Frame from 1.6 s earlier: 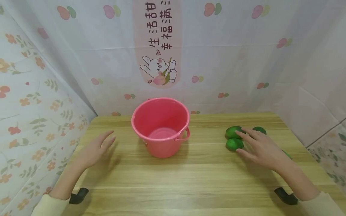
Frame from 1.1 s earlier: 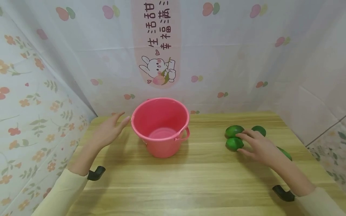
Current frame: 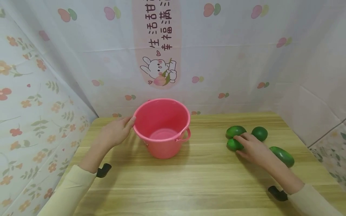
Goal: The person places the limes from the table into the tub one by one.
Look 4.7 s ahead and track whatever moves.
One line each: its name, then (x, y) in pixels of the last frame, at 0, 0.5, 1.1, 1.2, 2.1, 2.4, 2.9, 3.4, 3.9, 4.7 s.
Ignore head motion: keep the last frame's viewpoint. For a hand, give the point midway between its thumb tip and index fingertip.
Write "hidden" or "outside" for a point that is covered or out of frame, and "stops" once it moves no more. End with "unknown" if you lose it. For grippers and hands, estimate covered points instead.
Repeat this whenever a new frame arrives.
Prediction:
small bright green lime: (235, 145) (235, 145) (232, 145) (231, 145) (227, 138) (225, 135) (224, 130) (223, 124) (220, 120) (214, 118)
right hand: (238, 146) (237, 145) (235, 145) (235, 145) (229, 139) (229, 136) (227, 130) (226, 126) (222, 122) (217, 119)

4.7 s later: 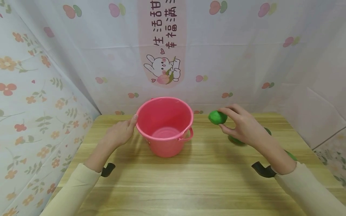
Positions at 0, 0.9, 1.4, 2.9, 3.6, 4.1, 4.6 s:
small bright green lime: (218, 118) (204, 112) (197, 111) (164, 135) stops
right hand: (221, 118) (208, 115) (200, 114) (186, 117) (202, 118) (213, 120) (221, 123)

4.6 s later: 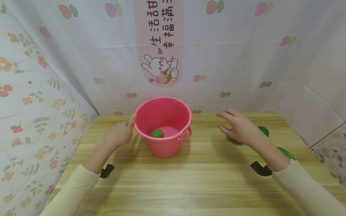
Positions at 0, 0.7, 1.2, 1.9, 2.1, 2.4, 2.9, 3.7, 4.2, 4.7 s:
large oval green lime: (235, 138) (235, 138) (235, 138) (235, 134) (234, 134) (233, 134) (231, 132) (231, 128) (227, 126) (225, 125)
right hand: (219, 122) (233, 129) (237, 133) (238, 135) (237, 135) (237, 135) (236, 133) (234, 130) (231, 127) (228, 126)

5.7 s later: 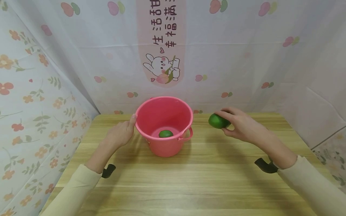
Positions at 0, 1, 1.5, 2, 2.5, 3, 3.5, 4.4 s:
large oval green lime: (220, 121) (212, 116) (208, 113) (201, 111) (195, 112) (183, 111) (176, 111) (168, 128)
right hand: (221, 123) (214, 119) (209, 116) (203, 115) (196, 115) (185, 114) (178, 114) (190, 112)

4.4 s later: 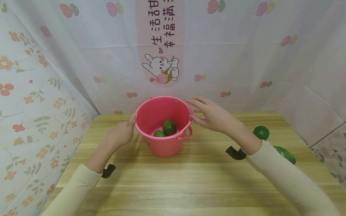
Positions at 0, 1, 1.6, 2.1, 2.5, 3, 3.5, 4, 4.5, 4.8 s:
right hand: (189, 112) (216, 119) (224, 121) (229, 122) (233, 125) (238, 128) (244, 130) (252, 131) (255, 132) (256, 133)

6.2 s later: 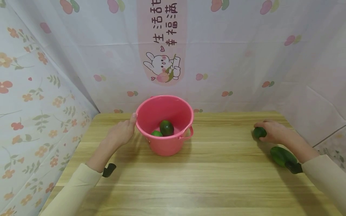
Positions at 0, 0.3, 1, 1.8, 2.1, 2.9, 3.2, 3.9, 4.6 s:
round dark green lime: (259, 133) (259, 133) (257, 131) (252, 129) (249, 129) (242, 129) (240, 128) (233, 127) (226, 127)
right hand: (259, 134) (259, 134) (257, 132) (252, 131) (249, 131) (242, 131) (240, 130) (234, 130) (228, 130)

